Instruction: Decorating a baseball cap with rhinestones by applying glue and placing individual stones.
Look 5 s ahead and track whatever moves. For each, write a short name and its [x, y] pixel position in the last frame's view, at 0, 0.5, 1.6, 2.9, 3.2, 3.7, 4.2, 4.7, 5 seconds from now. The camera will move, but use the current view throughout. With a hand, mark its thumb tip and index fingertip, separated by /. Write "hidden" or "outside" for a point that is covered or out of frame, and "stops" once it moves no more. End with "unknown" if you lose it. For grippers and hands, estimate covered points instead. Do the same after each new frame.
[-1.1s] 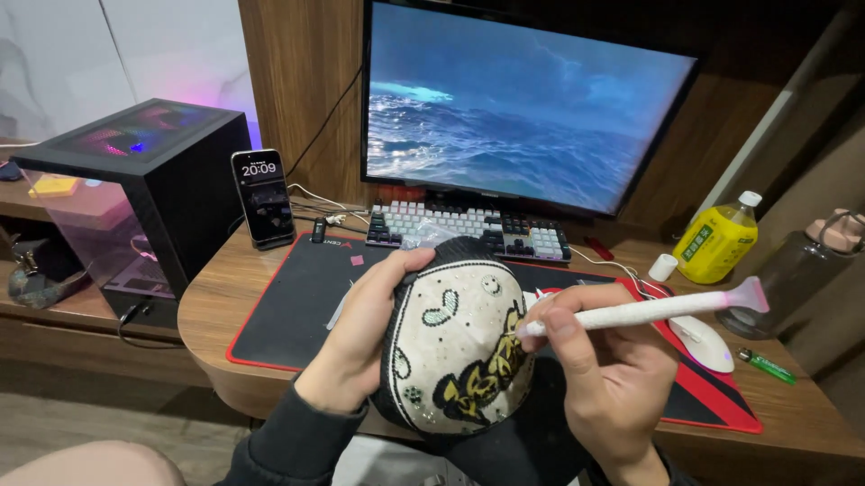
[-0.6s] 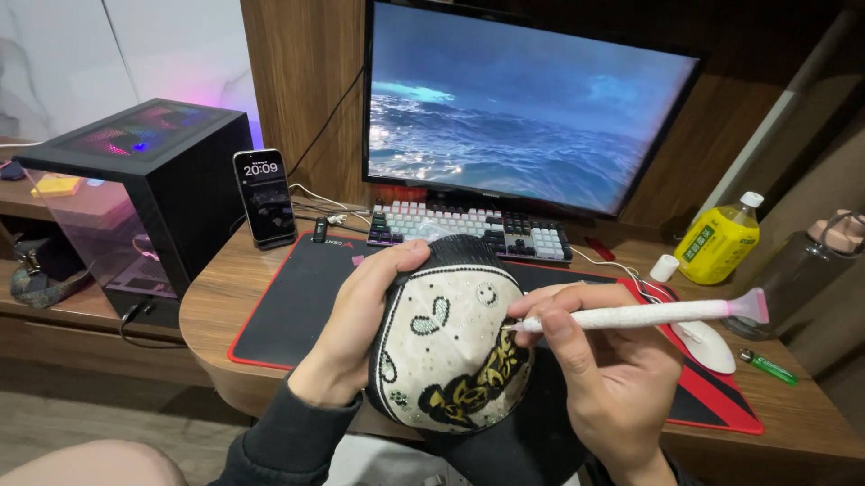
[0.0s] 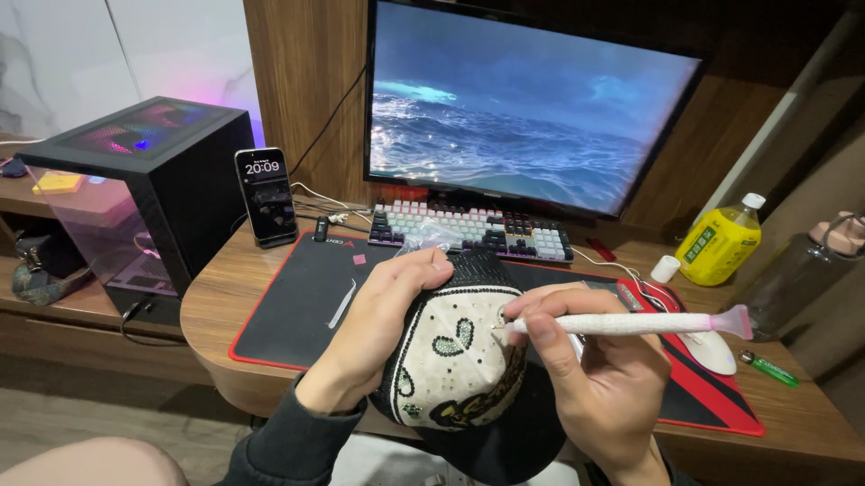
black and cream embroidered baseball cap: [469, 367] [468, 366] [323, 284] stops
white rhinestone picker pen with pink end: [626, 324] [620, 325] [527, 270] [492, 280] [492, 280] [500, 284] [501, 284] [495, 283] [491, 283]
left hand: [445, 266]/[420, 293] [444, 264]/[419, 291] [280, 196]/[291, 205] [270, 201]/[274, 221] [269, 200]/[273, 220] [275, 200]/[278, 222] stops
right hand: [537, 314]/[535, 321] [531, 316]/[528, 321] [495, 270]/[493, 274] [467, 290]/[471, 298] [468, 291]/[471, 298] [474, 299]/[474, 299] [475, 300]/[473, 299] [469, 294]/[472, 298] [465, 293]/[468, 298]

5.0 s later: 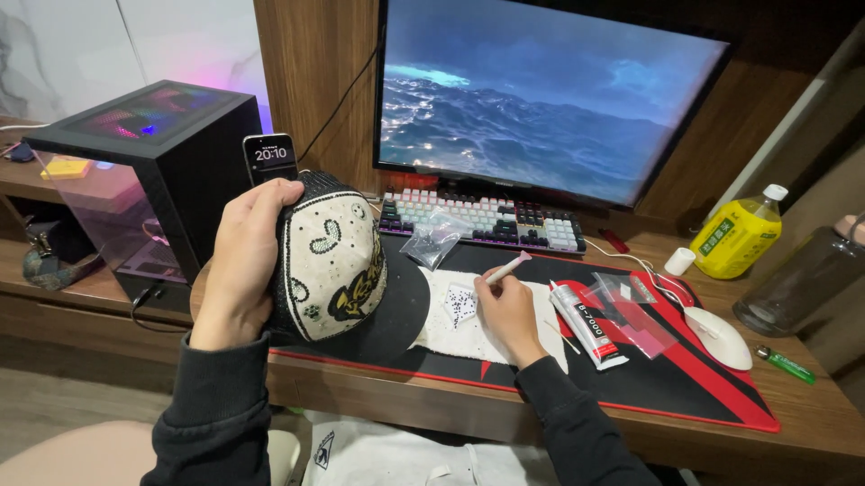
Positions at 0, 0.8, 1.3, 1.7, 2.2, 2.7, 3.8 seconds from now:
black and cream embroidered baseball cap: [339, 269] [378, 287] [469, 340] [471, 340] [473, 332] stops
white rhinestone picker pen with pink end: [504, 271] [541, 251] [669, 288] [639, 354] [619, 400] [610, 404] [635, 389]
left hand: [292, 186]/[297, 207] [350, 199]/[360, 214] [431, 239]/[433, 244] [444, 243]/[446, 253] [439, 233]/[446, 243] [434, 233]/[444, 235] [435, 232]/[438, 241]
right hand: [478, 281]/[481, 286] [507, 252]/[505, 256] [601, 282]/[587, 288] [545, 337]/[538, 331] [528, 354]/[527, 351] [517, 358]/[517, 351] [542, 347]/[531, 342]

